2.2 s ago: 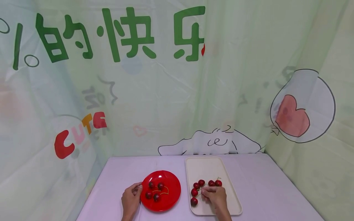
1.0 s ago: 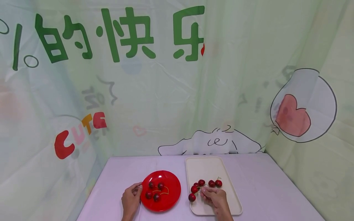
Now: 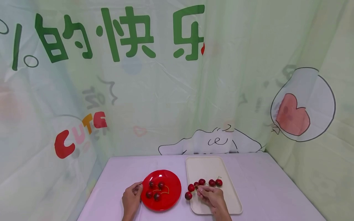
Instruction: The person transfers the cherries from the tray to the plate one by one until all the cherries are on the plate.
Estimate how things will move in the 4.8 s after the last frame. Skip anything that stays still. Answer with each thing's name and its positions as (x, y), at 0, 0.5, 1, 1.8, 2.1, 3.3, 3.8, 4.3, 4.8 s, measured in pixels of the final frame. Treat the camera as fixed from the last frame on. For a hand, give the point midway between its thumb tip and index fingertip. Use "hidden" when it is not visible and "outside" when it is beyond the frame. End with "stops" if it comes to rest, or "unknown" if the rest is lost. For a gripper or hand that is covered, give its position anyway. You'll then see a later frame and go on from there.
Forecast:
pair of red cherries: (190, 192) (187, 193) (183, 193) (176, 194) (174, 195) (169, 193) stops
right hand: (206, 187) (203, 188) (199, 189) (193, 188) (190, 187) (185, 185) (184, 186) (186, 187) (188, 187)

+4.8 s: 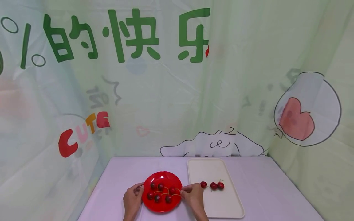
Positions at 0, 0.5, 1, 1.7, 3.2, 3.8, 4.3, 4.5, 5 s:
right hand: (190, 189) (195, 186) (204, 185) (223, 178) (233, 178) (230, 180) (232, 180) (233, 180) (236, 185)

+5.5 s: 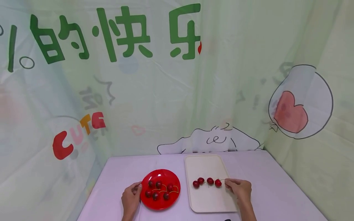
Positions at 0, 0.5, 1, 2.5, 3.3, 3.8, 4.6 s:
red cherry with stem: (218, 183) (216, 182) (215, 181) (204, 183) (199, 183) (195, 181) (189, 181)
right hand: (233, 180) (231, 180) (231, 181) (220, 184) (215, 183) (213, 182) (205, 179)

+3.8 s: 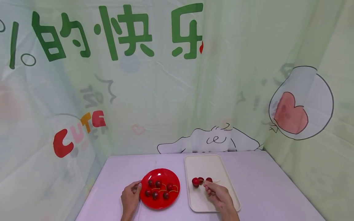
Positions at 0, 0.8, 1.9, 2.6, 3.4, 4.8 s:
red cherry with stem: (195, 181) (189, 180) (180, 180) (175, 182) (172, 182) (171, 182)
right hand: (212, 182) (205, 179) (194, 177) (191, 176) (187, 182) (210, 175)

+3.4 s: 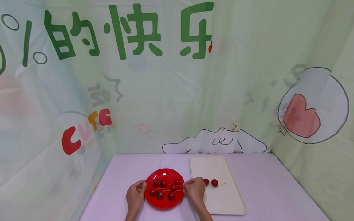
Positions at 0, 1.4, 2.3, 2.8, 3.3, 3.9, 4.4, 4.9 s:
right hand: (192, 183) (216, 177) (233, 176) (236, 180) (235, 181) stops

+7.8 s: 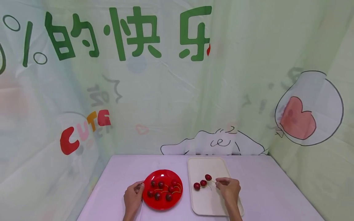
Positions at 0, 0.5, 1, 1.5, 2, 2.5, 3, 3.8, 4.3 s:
dark red cherry with stem: (208, 177) (206, 177) (204, 176) (202, 174) (197, 175) (192, 176) (188, 176) (182, 177) (179, 178)
right hand: (225, 180) (224, 180) (222, 179) (220, 178) (215, 178) (209, 178) (206, 179) (199, 179) (196, 178)

